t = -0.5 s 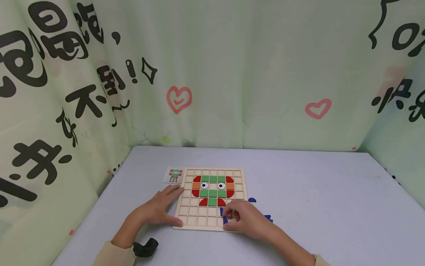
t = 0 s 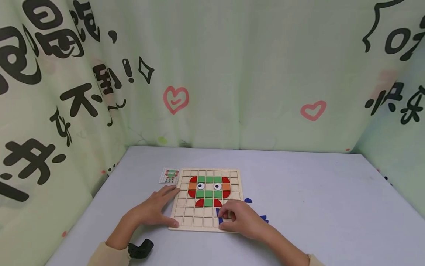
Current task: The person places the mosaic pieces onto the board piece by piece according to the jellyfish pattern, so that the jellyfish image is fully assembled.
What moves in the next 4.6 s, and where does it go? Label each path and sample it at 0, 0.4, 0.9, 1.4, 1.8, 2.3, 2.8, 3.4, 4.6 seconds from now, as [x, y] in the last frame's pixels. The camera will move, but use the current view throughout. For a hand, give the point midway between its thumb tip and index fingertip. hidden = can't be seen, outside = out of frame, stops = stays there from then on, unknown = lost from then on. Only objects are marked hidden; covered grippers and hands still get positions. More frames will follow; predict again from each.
blue semicircle mosaic piece: [248, 200] [248, 200] [248, 201] [248, 201] [248, 201] [249, 200] [248, 198] [248, 198] [222, 205]
right hand: [225, 221] [225, 220] [234, 209] [252, 200] [253, 201] [253, 200] [253, 198] [252, 198] [226, 206]

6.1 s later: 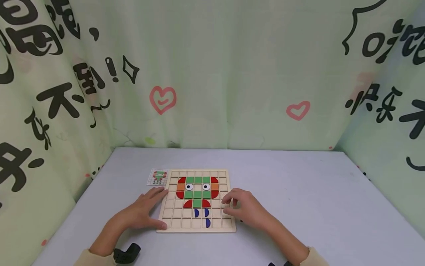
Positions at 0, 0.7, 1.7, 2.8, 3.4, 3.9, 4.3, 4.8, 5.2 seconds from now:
blue semicircle mosaic piece: hidden [241, 217] [235, 212] [205, 219] [198, 221] stops
right hand: [229, 206] [245, 216] [239, 211] [209, 218] [203, 220] [208, 219] [229, 214] [252, 216] [252, 215]

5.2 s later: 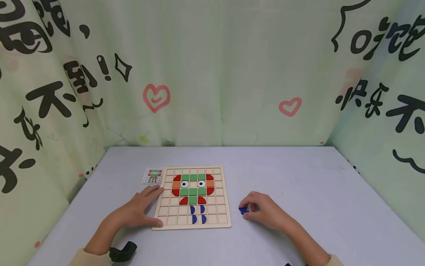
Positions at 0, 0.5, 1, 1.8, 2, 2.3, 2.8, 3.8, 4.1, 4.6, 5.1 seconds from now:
blue semicircle mosaic piece: [244, 212] [242, 205] [241, 206] [239, 206] [239, 206] [236, 204] [222, 205] [196, 208] [192, 207] [186, 207] [182, 210]
blue semicircle mosaic piece: [242, 209] [238, 206] [234, 204] stops
right hand: [246, 210] [242, 206] [246, 205] [243, 206] [243, 205] [240, 204] [227, 205] [201, 207] [197, 207] [190, 207] [193, 207]

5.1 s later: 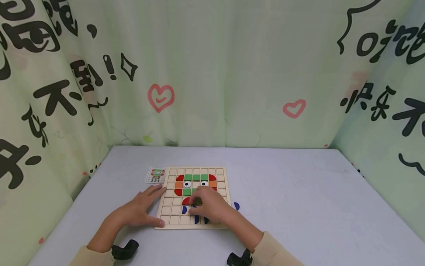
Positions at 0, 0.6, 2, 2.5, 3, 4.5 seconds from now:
blue semicircle mosaic piece: [237, 205] hidden [237, 205] [235, 203] [223, 205] [189, 217]
right hand: [195, 207] [226, 204] [241, 205] [239, 204] [227, 206] [194, 216]

